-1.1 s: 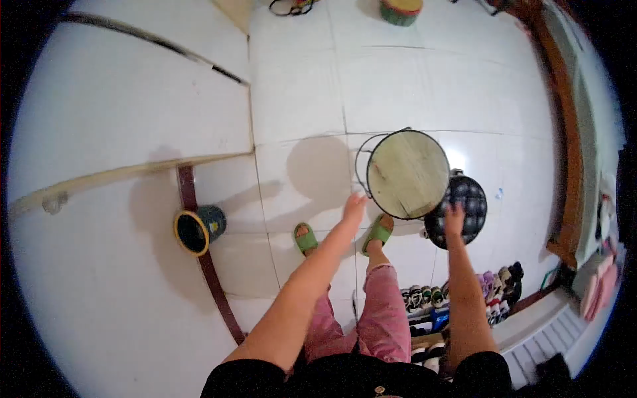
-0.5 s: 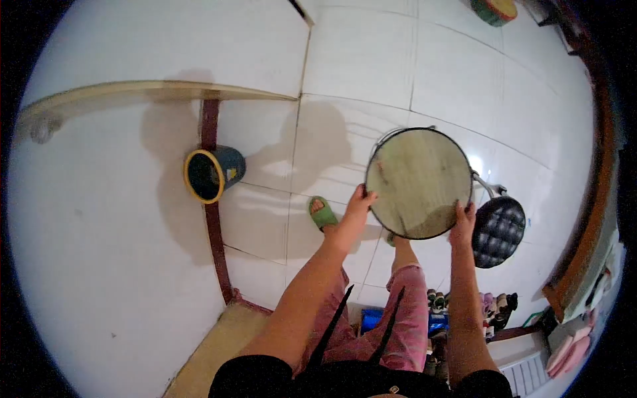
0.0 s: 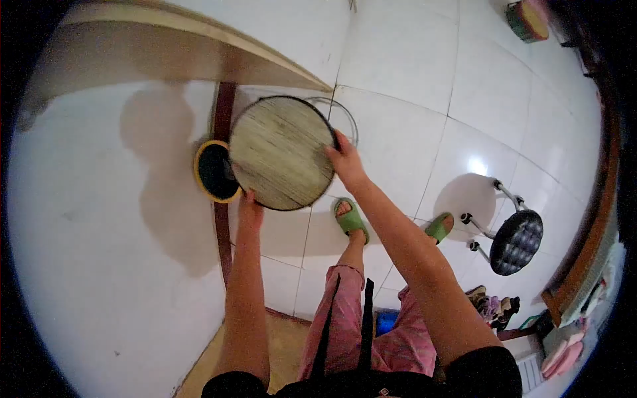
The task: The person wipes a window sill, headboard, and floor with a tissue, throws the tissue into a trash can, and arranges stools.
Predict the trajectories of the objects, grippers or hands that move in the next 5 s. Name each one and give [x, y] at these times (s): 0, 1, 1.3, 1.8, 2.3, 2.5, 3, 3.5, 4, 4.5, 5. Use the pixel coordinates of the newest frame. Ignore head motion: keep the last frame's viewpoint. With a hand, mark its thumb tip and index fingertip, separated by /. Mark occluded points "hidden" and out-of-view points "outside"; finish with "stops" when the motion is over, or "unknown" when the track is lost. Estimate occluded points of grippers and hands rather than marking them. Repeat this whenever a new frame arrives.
round wooden-top stool with wire frame: [283, 153] [231, 138] stops
black padded rolling stool: [516, 242] [517, 242] [516, 241] [513, 209] [437, 178] [406, 173] [335, 157] [323, 140] stops
left hand: [249, 188]/[248, 179] [355, 195]/[351, 194] [460, 217]/[456, 215] [479, 220]/[470, 208] [417, 203]/[403, 202] [389, 199]/[379, 201] [315, 184]/[312, 193] [318, 180]/[318, 188] [497, 219]/[492, 219] [541, 161]/[538, 171] [525, 45]/[525, 56]
right hand: [327, 149]/[330, 130] [509, 264]/[499, 259] [513, 263]/[508, 256] [515, 236]/[515, 238] [459, 199]/[475, 187] [426, 193]/[454, 178] [365, 175]/[393, 153] [405, 201]/[406, 199] [505, 244]/[497, 245] [539, 175]/[531, 175] [553, 73]/[547, 78]

